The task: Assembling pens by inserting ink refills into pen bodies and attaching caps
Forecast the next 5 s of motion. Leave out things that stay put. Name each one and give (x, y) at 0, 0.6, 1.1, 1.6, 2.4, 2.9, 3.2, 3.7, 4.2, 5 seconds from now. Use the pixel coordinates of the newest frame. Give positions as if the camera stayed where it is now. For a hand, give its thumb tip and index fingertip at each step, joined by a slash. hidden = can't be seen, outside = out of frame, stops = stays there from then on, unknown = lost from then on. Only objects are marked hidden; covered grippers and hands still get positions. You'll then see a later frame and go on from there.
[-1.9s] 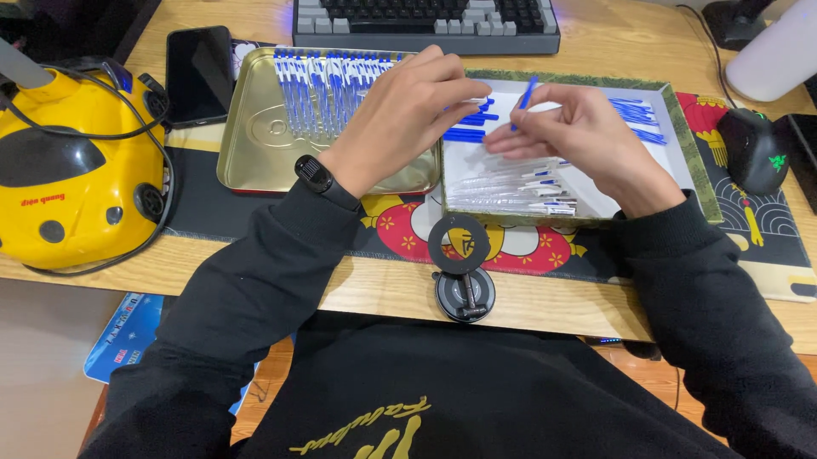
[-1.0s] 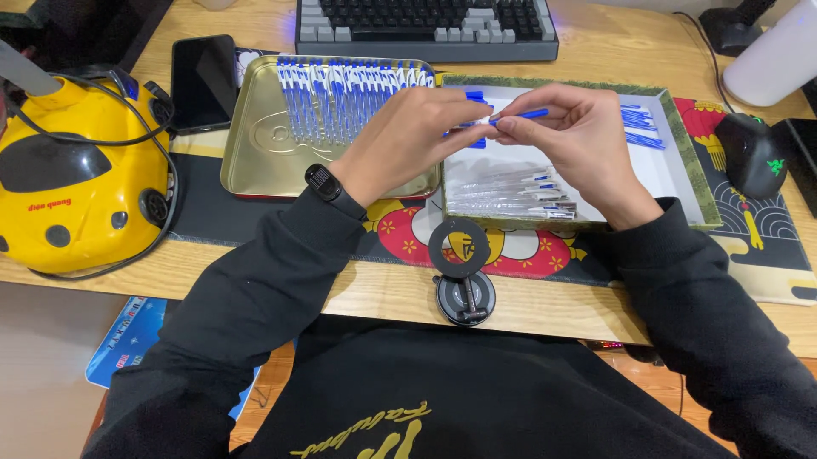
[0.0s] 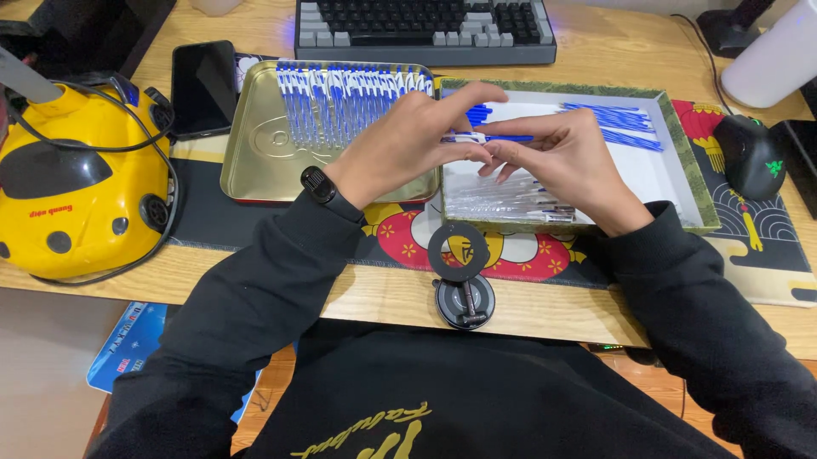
clear pen body with white clip: (454, 138) (517, 22) (458, 48) (472, 68) (450, 111) (468, 127) (458, 109) (471, 120) (464, 140) (464, 136)
blue pen cap: (508, 138) hidden hidden (491, 131) (529, 104) (527, 117) (537, 104) (531, 112) (512, 131) (523, 138)
left hand: (489, 164)/(501, 105) (489, 79)/(473, 94) (475, 60)/(483, 62) (480, 70)/(495, 63) (498, 115)/(486, 114) (471, 124)/(521, 121) (482, 110)/(495, 113) (479, 122)/(493, 118) (497, 142)/(508, 133) (489, 128)/(502, 127)
right hand: (484, 148)/(473, 137) (561, 69)/(554, 55) (501, 115)/(475, 121) (479, 147)/(474, 161) (514, 123)/(511, 119) (511, 138)/(511, 141) (522, 122)/(518, 123) (521, 126)/(521, 135) (510, 146)/(498, 137) (522, 149)/(499, 138)

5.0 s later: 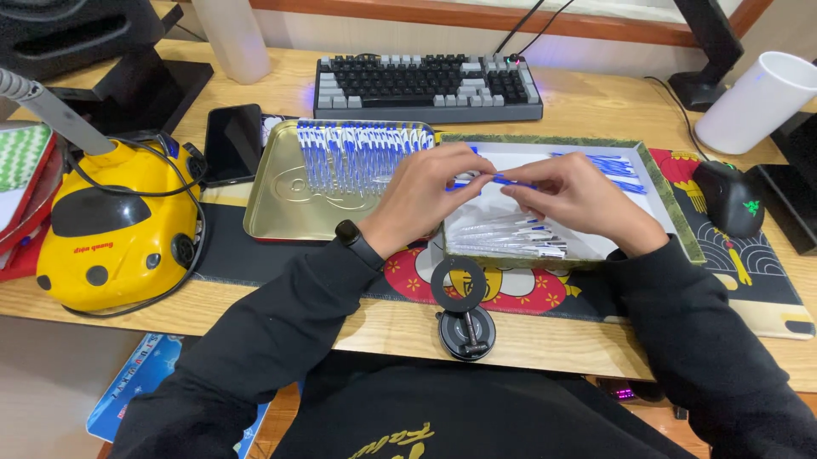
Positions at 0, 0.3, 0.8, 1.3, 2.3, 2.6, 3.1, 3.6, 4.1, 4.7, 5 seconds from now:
clear pen body with white clip: (462, 181) (460, 181) (461, 181) (459, 186) (462, 188) (459, 185) (465, 177) (476, 183) (438, 141) (309, 119) (289, 145)
blue pen cap: (514, 182) (520, 178) (522, 178) (517, 183) hidden hidden (505, 180) (510, 184) (457, 129) (307, 86) hidden
left hand: (484, 174)/(494, 173) (486, 174)/(497, 175) (484, 174)/(497, 175) (487, 184)/(499, 184) (489, 194)/(500, 181) (489, 198)/(501, 177) (481, 185)/(491, 176) (495, 190)/(507, 180) (454, 144)/(452, 149) (318, 109)/(309, 117) (281, 134)/(271, 133)
right hand: (514, 192)/(493, 182) (515, 188)/(491, 179) (515, 185)/(492, 179) (504, 190)/(487, 192) (496, 192)/(489, 200) (493, 190)/(484, 191) (513, 181)/(491, 177) (512, 190)/(500, 181) (547, 164)/(534, 177) (539, 179)/(537, 196) (532, 192)/(530, 200)

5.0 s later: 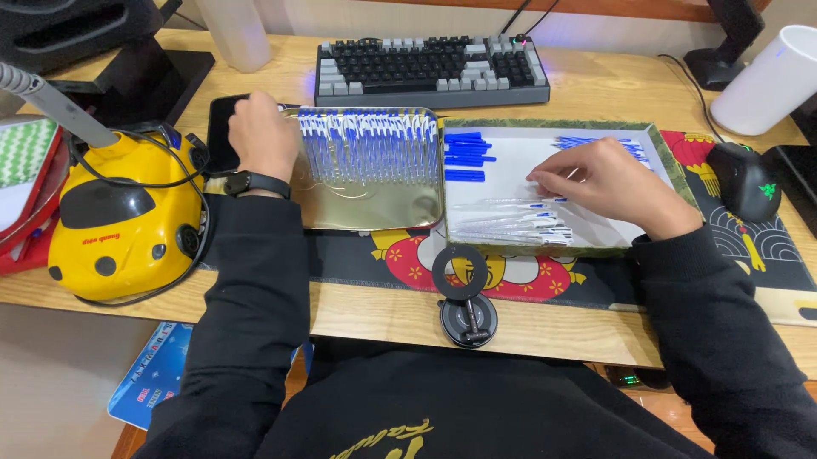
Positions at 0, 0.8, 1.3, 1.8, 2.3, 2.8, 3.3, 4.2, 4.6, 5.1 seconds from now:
clear pen body with white clip: (290, 134) (304, 142) (307, 141) (302, 148) stops
clear pen body with white clip: (516, 204) (516, 204) (514, 203) (526, 189) (525, 201) (527, 169) (526, 166) (523, 175) (524, 175) (525, 158)
left hand: (282, 123)/(272, 122) (297, 131)/(286, 128) (306, 116)/(291, 128) (406, 121)/(412, 124) (461, 155)/(464, 160) (495, 187)/(511, 171) (492, 182)/(495, 172) (489, 187)/(497, 177) (489, 187)/(499, 175) (485, 175)/(496, 160)
right hand: (536, 178)/(534, 186) (532, 197)/(529, 196) (529, 201)/(527, 199) (527, 199)/(539, 190) (524, 205)/(539, 199) (527, 174)/(515, 165) (628, 206)/(618, 197) (651, 244)/(653, 253) (627, 192)/(618, 187) (580, 148)/(578, 146)

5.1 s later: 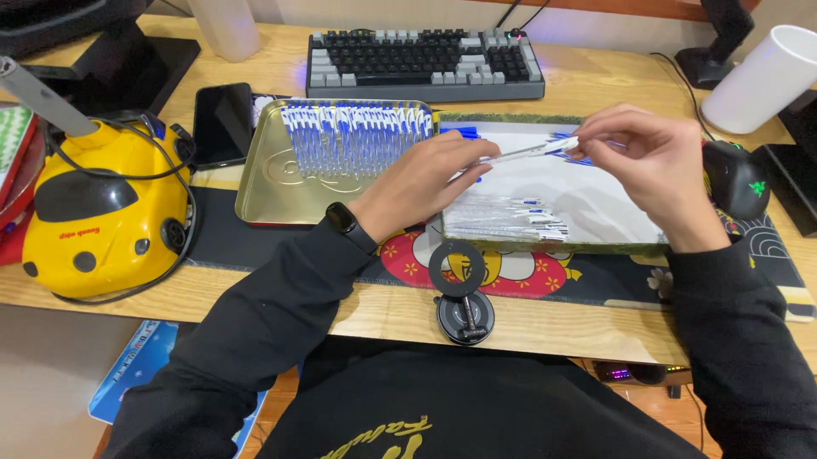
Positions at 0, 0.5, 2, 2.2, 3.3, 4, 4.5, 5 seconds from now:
clear pen body with white clip: (526, 153) (528, 160) (516, 153) (519, 154) (519, 147) (517, 138) stops
right hand: (581, 144)/(579, 142) (563, 163)/(559, 153) (533, 178)/(520, 165) (517, 184)/(501, 188) (476, 188)/(474, 180) (503, 210)/(493, 205) (498, 207)/(492, 203) (569, 166)/(571, 159)

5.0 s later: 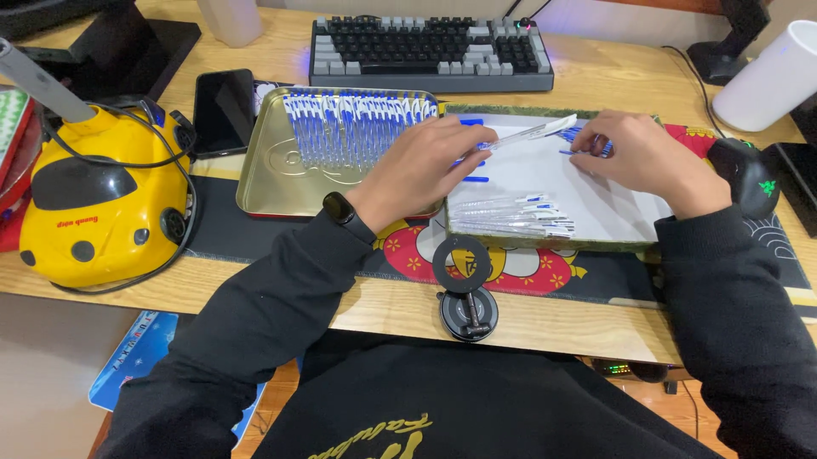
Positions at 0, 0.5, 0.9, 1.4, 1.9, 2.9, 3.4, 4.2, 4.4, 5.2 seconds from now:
clear pen body with white clip: (525, 134) (522, 141) (522, 141) (522, 140) (522, 139) (522, 140) (521, 140) (516, 122) stops
thin blue ink refill: hidden (598, 157) (598, 169) (584, 150) (576, 143) (559, 127) (595, 88) (621, 73) (625, 71) (631, 67)
right hand: (576, 161)/(579, 154) (585, 159)/(585, 157) (587, 139)/(587, 138) (579, 149)/(576, 150) (589, 110)/(588, 109) (569, 133)/(553, 122) (582, 92)/(574, 114) (606, 73)/(586, 87) (611, 72)/(594, 83) (615, 67)/(596, 80)

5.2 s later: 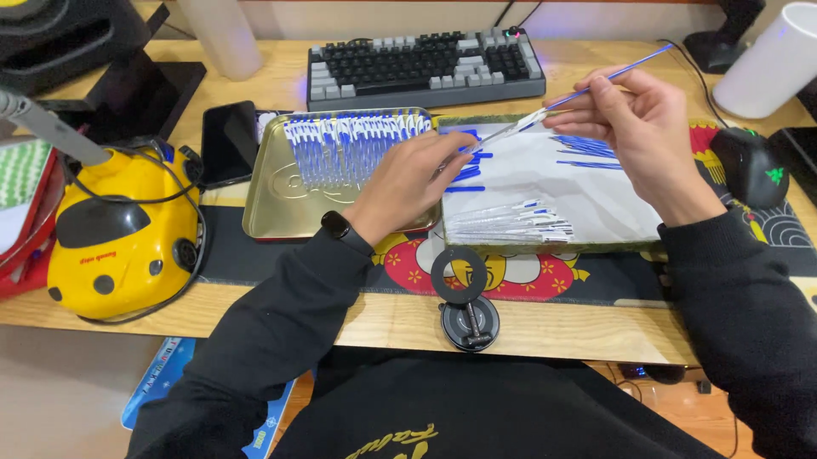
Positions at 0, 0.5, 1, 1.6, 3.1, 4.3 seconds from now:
thin blue ink refill: (609, 78) (612, 86) (617, 87) (617, 87) (509, 143) (497, 136)
blue pen cap: (465, 189) (465, 189) (465, 189) (465, 189) (467, 187) (530, 113)
right hand: (593, 79)/(577, 91) (595, 89)/(588, 93) (601, 88)/(594, 94) (601, 86)/(593, 98) (471, 192)/(483, 187) (543, 119)/(525, 112)

